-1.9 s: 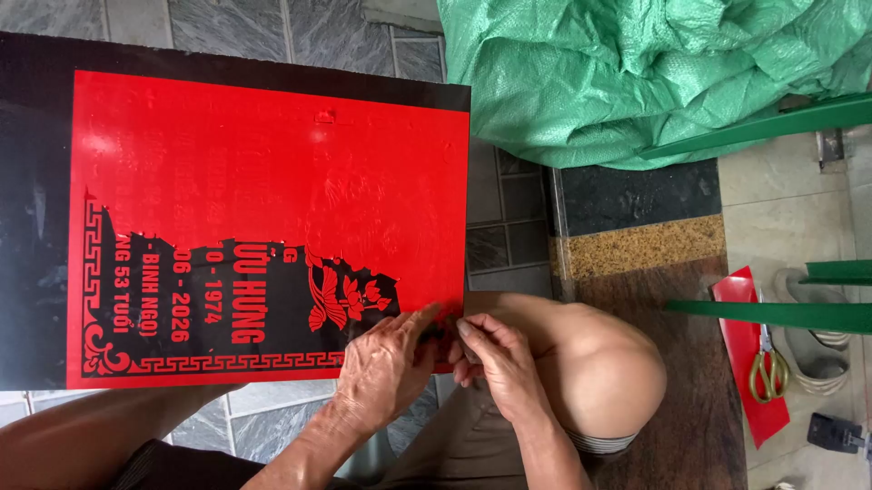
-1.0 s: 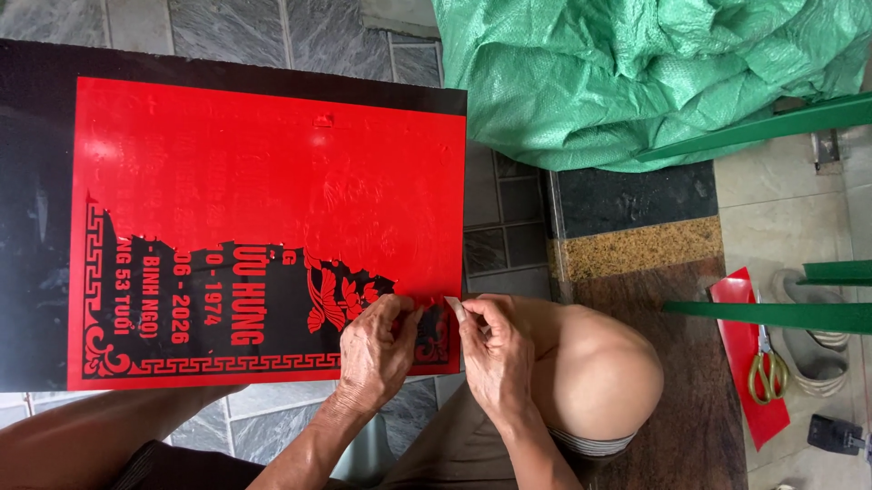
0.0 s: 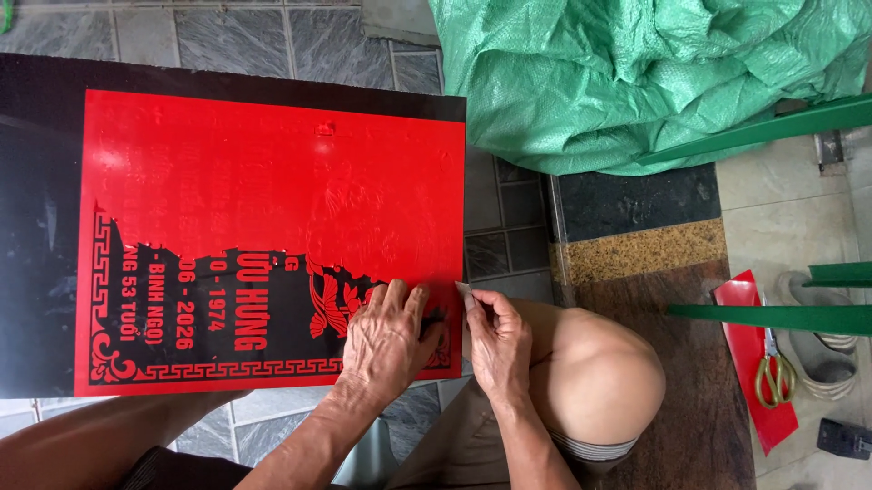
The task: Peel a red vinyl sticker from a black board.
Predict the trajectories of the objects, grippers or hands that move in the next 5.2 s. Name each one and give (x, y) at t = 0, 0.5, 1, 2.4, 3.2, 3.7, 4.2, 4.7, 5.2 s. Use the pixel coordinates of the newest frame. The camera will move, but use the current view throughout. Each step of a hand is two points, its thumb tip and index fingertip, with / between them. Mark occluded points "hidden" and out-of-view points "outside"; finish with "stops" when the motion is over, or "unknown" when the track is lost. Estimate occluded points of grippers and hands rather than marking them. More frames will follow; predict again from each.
small metal blade: (465, 291) (448, 296) (433, 284) (438, 289) (443, 312) stops
left hand: (437, 326)/(422, 288) (420, 300)/(415, 302) (420, 301)/(417, 297) (360, 318)/(358, 317) (406, 333)/(384, 351) (399, 331)/(411, 282) (390, 342)/(398, 293) (401, 336)/(405, 296) (415, 306)/(413, 291)
right hand: (469, 300)/(466, 294) (451, 310)/(449, 300) (442, 294)/(438, 287) (441, 300)/(440, 295) (444, 310)/(440, 315) (449, 311)/(445, 312) stops

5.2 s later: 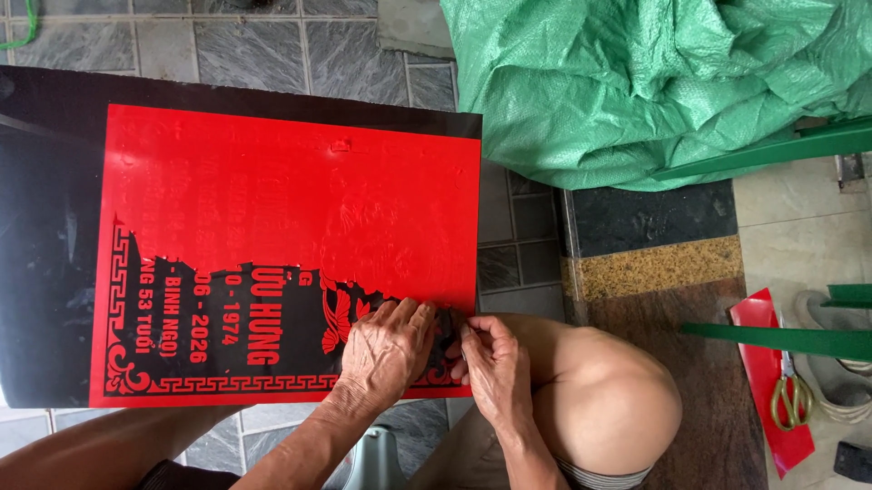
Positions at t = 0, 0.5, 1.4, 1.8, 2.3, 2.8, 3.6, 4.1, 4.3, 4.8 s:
small metal blade: (459, 327) (460, 322) (476, 323) (476, 321) (479, 321) (476, 318) (469, 317) (450, 309) (445, 305) (450, 300)
left hand: (428, 326)/(426, 310) (426, 311)/(421, 310) (437, 314)/(438, 299) (444, 303)/(436, 298) (439, 304)/(439, 297) (447, 276)/(438, 279) (442, 290)/(439, 283) (443, 291)/(439, 287) (440, 288)/(439, 284) (442, 277)/(429, 289)
right hand: (464, 327)/(458, 329) (463, 325)/(458, 327) (480, 324)/(474, 325) (481, 322)/(475, 320) (485, 324)/(478, 318) (481, 321)/(477, 317) (474, 326)/(469, 320) (457, 344)/(454, 316) (453, 343)/(447, 307) (450, 340)/(449, 297)

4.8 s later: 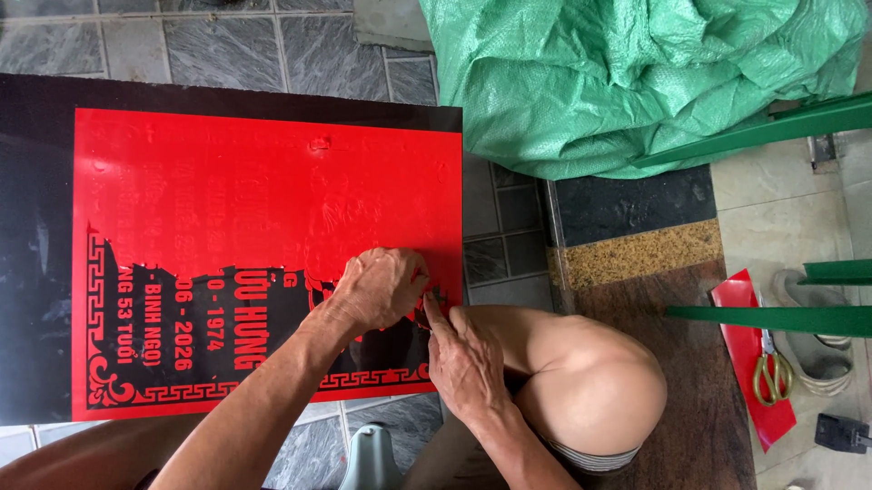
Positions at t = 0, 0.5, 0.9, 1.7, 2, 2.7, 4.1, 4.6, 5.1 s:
small metal blade: (433, 297) (435, 289) (435, 287) (444, 310) (442, 308) (439, 296) (442, 282) (469, 284) (481, 285)
left hand: (424, 275)/(412, 287) (423, 267)/(417, 271) (418, 260)/(412, 264) (400, 284)/(397, 285) (400, 284)/(398, 285) (370, 330)/(375, 291) (395, 293)/(390, 291) (393, 278)/(388, 277) (454, 304)/(422, 249)
right hand: (435, 337)/(432, 294) (435, 337)/(432, 296) (437, 330)/(433, 291) (448, 321)/(435, 311) (444, 320)/(433, 310) (411, 295)/(417, 306) (423, 287)/(418, 289) (456, 287)/(444, 294) (475, 286)/(458, 294)

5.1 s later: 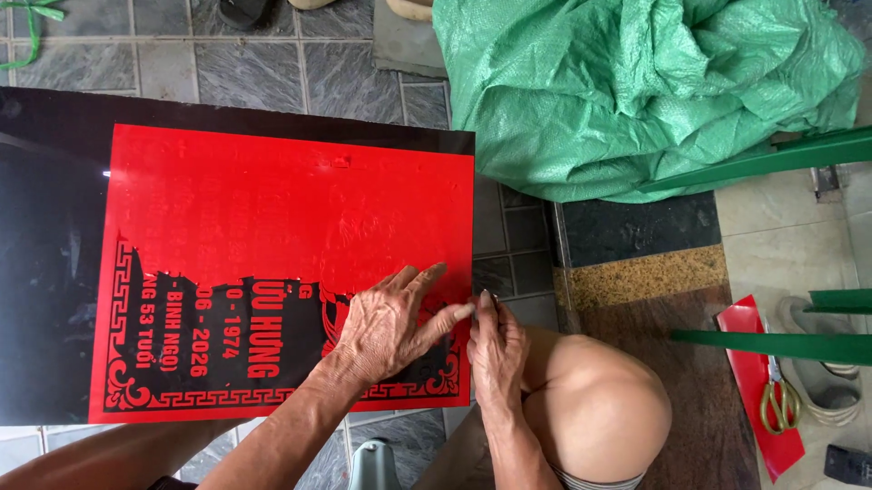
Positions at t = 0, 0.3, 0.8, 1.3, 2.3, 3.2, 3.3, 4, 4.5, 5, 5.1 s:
small metal blade: (490, 299) (491, 300) (487, 298) (485, 296) (474, 291) (451, 264) (447, 260) (458, 268) (449, 285) (454, 284) (458, 288)
left hand: (465, 318)/(434, 264) (445, 327)/(433, 286) (437, 275)/(431, 274) (432, 271)/(424, 272) (429, 266)/(425, 244) (433, 266)/(430, 264) (433, 265)/(429, 263) (420, 281)/(417, 270) (404, 313)/(400, 306) (386, 324)/(382, 316) (370, 337)/(370, 306)
right hand: (485, 301)/(467, 308) (486, 300)/(467, 308) (480, 300)/(464, 301) (478, 300)/(463, 302) (473, 297)/(464, 301) (455, 266)/(454, 264) (453, 263)/(451, 262) (461, 268)/(459, 268) (454, 290)/(453, 291) (456, 287)/(457, 290) (460, 290)/(462, 286)

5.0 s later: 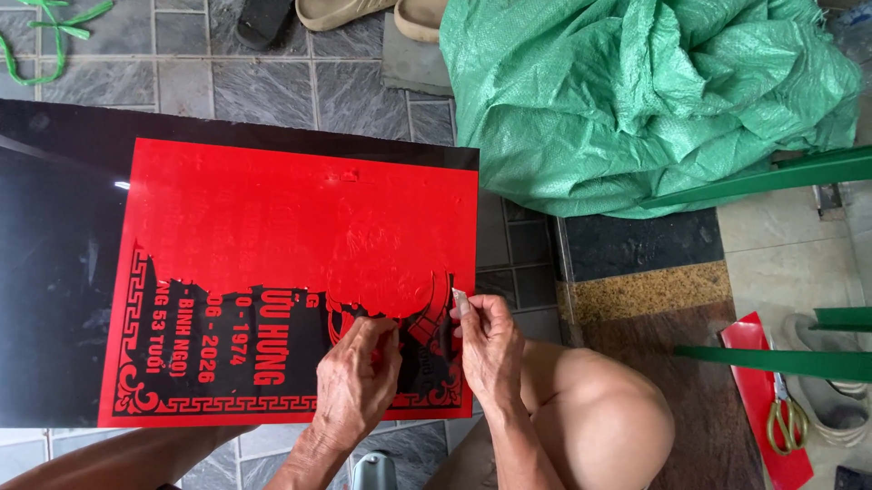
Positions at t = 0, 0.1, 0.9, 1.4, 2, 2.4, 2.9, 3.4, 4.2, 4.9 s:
small metal blade: (459, 298) (463, 302) (457, 302) (455, 300) (461, 302) (452, 292) (469, 270) (459, 258) (431, 237) (402, 324)
thin red vinyl strip: hidden hidden hidden hidden hidden hidden hidden hidden (392, 235) (337, 328)
left hand: (392, 337)/(388, 329) (376, 350)/(377, 319) (414, 288)/(408, 299) (406, 274)/(401, 278) (418, 287)/(413, 287) (407, 251)/(403, 261) (428, 284)/(413, 290) (412, 267)/(407, 280) (382, 301)/(376, 290) (376, 319)/(393, 302)
right hand: (461, 302)/(462, 305) (465, 305)/(467, 300) (462, 308)/(457, 303) (460, 308)/(457, 304) (462, 307)/(458, 305) (453, 299)/(450, 295) (472, 276)/(466, 276) (446, 266)/(450, 261) (420, 244)/(432, 251) (411, 326)/(417, 337)

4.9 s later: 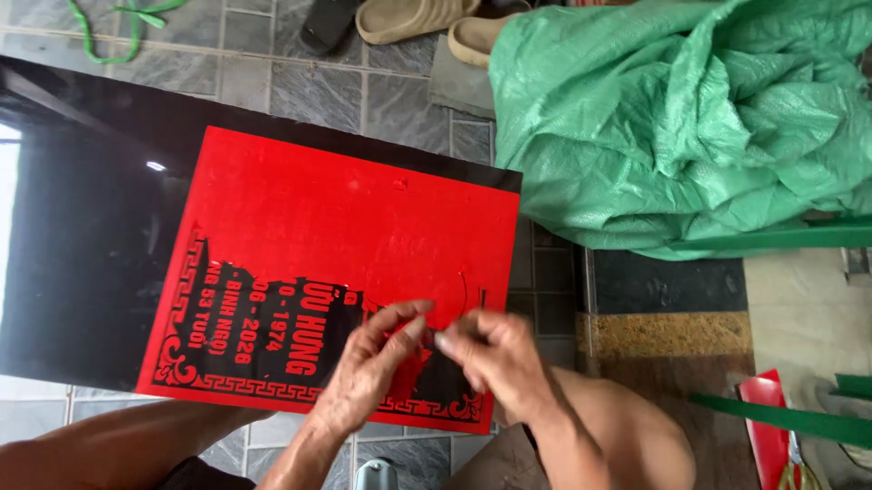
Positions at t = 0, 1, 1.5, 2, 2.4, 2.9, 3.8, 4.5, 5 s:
small metal blade: (439, 336) (418, 336) (288, 284) (273, 288) (271, 285) (271, 263) (291, 304) stops
thin red vinyl strip: (429, 331) (61, 377) outside stops
left hand: (416, 328)/(431, 314) (154, 338)/(169, 316) (208, 327)/(208, 321) (233, 334)/(240, 295) (244, 320)/(253, 285) (237, 298)/(252, 256) (251, 286)/(256, 270) (249, 275)/(242, 271) (243, 240)/(240, 251)
right hand: (448, 339)/(452, 350) (416, 344)/(405, 345) (284, 291)/(297, 297) (267, 283)/(283, 300) (263, 282)/(275, 299) (274, 250)/(268, 264) (294, 303)/(297, 318) stops

